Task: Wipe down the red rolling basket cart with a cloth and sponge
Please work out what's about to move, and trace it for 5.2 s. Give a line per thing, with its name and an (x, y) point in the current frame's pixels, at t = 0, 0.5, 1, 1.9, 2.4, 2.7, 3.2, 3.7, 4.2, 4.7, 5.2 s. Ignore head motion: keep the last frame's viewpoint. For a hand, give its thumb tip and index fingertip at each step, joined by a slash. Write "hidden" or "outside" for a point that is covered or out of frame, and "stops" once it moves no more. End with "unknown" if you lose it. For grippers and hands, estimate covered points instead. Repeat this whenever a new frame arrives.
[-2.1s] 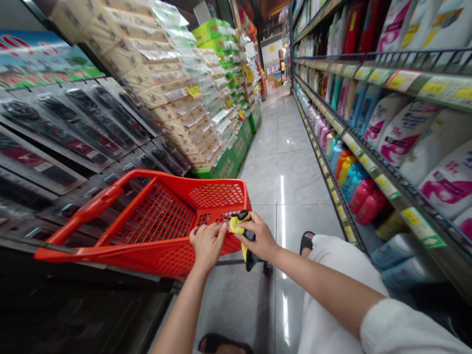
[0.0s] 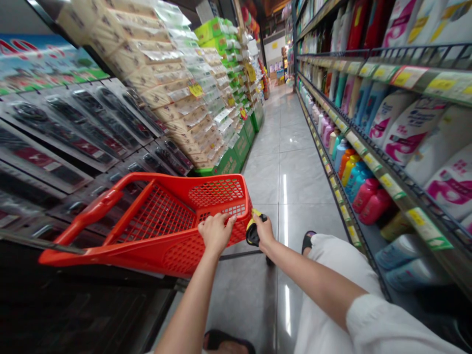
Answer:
red rolling basket cart: (176, 226) (174, 228) (176, 236) (178, 235) (179, 233) (180, 231) (179, 233) (177, 232) (175, 237) (175, 240) (176, 242)
yellow and gray cleaning cloth: (254, 228) (262, 199) (237, 213) (266, 195) (244, 213) (266, 195) (263, 214) (261, 201) (261, 208) (259, 211) (239, 207)
left hand: (234, 216)/(230, 218) (244, 211)/(242, 205) (215, 220)/(208, 229) (218, 223)/(212, 233) (223, 213)/(217, 224) (223, 217)/(217, 229) (219, 220)/(213, 232) (220, 218)/(213, 230) (218, 219)/(212, 231) (218, 218)/(213, 230) (220, 214)/(216, 231)
right hand: (254, 215)/(255, 214) (259, 197)/(262, 190) (236, 212)/(235, 204) (262, 183)/(260, 182) (242, 208)/(245, 201) (265, 188)/(265, 187) (265, 199)/(264, 201) (262, 199)/(263, 195) (260, 205)/(261, 200) (254, 205)/(256, 198) (238, 214)/(230, 205)

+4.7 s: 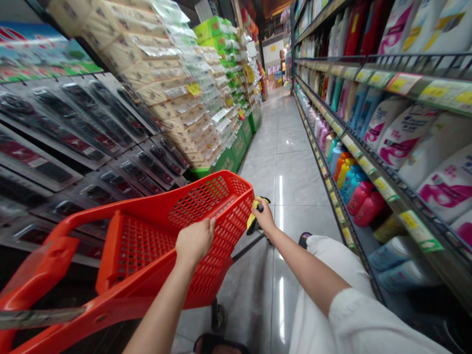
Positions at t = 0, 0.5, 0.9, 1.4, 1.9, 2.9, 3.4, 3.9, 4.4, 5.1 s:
red rolling basket cart: (168, 242) (170, 244) (170, 243) (168, 247) (172, 251) (172, 247) (170, 249) (170, 250) (172, 250) (175, 249)
yellow and gray cleaning cloth: (255, 212) (236, 208) (242, 200) (256, 195) (237, 214) (252, 196) (250, 197) (254, 206) (245, 204) (256, 202)
left hand: (214, 219)/(208, 231) (216, 215)/(212, 232) (216, 212)/(213, 230) (208, 202)/(224, 221) (211, 197)/(232, 221) (228, 213)/(227, 220) stops
right hand: (251, 206)/(253, 198) (234, 215)/(227, 206) (242, 209)/(235, 196) (257, 185)/(258, 182) (231, 215)/(231, 211) (254, 196)/(256, 185) (245, 202)/(251, 188) (251, 203)/(255, 200) (241, 209)/(250, 196) (254, 207)/(255, 197)

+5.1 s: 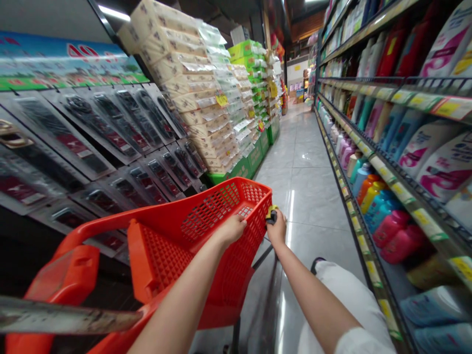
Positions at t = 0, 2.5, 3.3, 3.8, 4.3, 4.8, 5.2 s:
red rolling basket cart: (188, 253) (187, 255) (139, 292) (128, 298) (109, 295) (135, 267) (117, 269)
yellow and gray cleaning cloth: (271, 214) (251, 209) (230, 227) (197, 249) (147, 275) (179, 251) (210, 224)
left hand: (248, 223)/(247, 230) (237, 205)/(243, 221) unknown
right hand: (269, 220)/(272, 209) (255, 219)/(251, 203) (241, 232)/(229, 224) (204, 253)/(197, 248) (167, 276)/(139, 265) (192, 253)/(181, 243) (219, 228)/(208, 219)

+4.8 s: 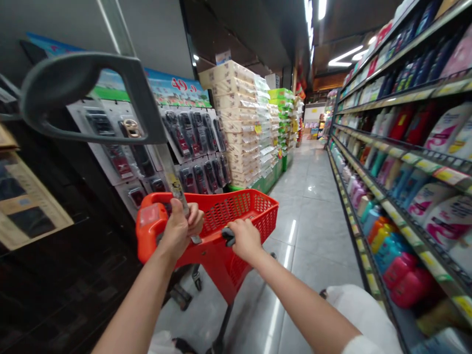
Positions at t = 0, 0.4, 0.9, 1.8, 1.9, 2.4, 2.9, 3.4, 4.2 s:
red rolling basket cart: (215, 232) (223, 225) (224, 221) (222, 224) (223, 222) (222, 225) (222, 228) (218, 229) (222, 224)
yellow and gray cleaning cloth: (229, 235) (249, 222) (276, 214) (264, 221) (264, 219) (238, 242) (235, 261) (245, 240) (212, 237)
right hand: (238, 239)/(230, 229) (256, 227)/(248, 217) (277, 212)/(275, 210) (263, 224)/(266, 214) (264, 222)/(267, 212) (237, 252)/(234, 236) (244, 268)/(229, 254) (243, 246)/(244, 230) (213, 262)/(200, 231)

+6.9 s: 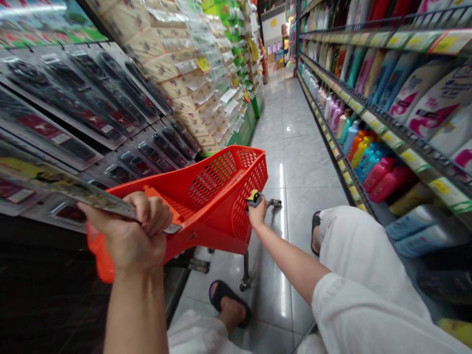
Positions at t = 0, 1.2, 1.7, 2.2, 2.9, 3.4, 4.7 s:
red rolling basket cart: (203, 202) (206, 203) (206, 204) (196, 205) (188, 214) (182, 222) (197, 214)
yellow and gray cleaning cloth: (254, 199) hidden (232, 231) (216, 235) (196, 220) (205, 219) (211, 241)
left hand: (63, 200)/(142, 227) (65, 194)/(154, 220) (96, 182)/(161, 208) (94, 184)/(157, 208) (84, 195)/(151, 216) (74, 205)/(148, 218) (85, 195)/(151, 216)

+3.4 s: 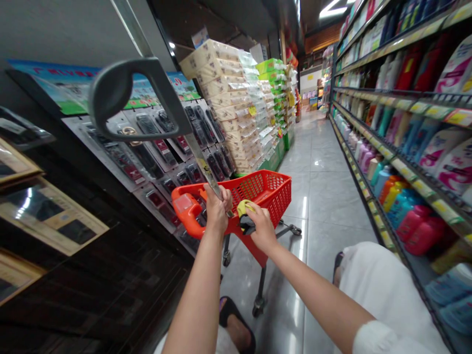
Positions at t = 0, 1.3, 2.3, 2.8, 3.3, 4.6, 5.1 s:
red rolling basket cart: (243, 206) (250, 205) (253, 202) (253, 202) (253, 199) (252, 205) (246, 204)
yellow and gray cleaning cloth: (246, 216) (243, 238) (274, 249) (261, 238) (238, 221) hidden (247, 229)
right hand: (252, 228)/(239, 211) (241, 249)/(240, 233) (269, 251)/(270, 249) unknown

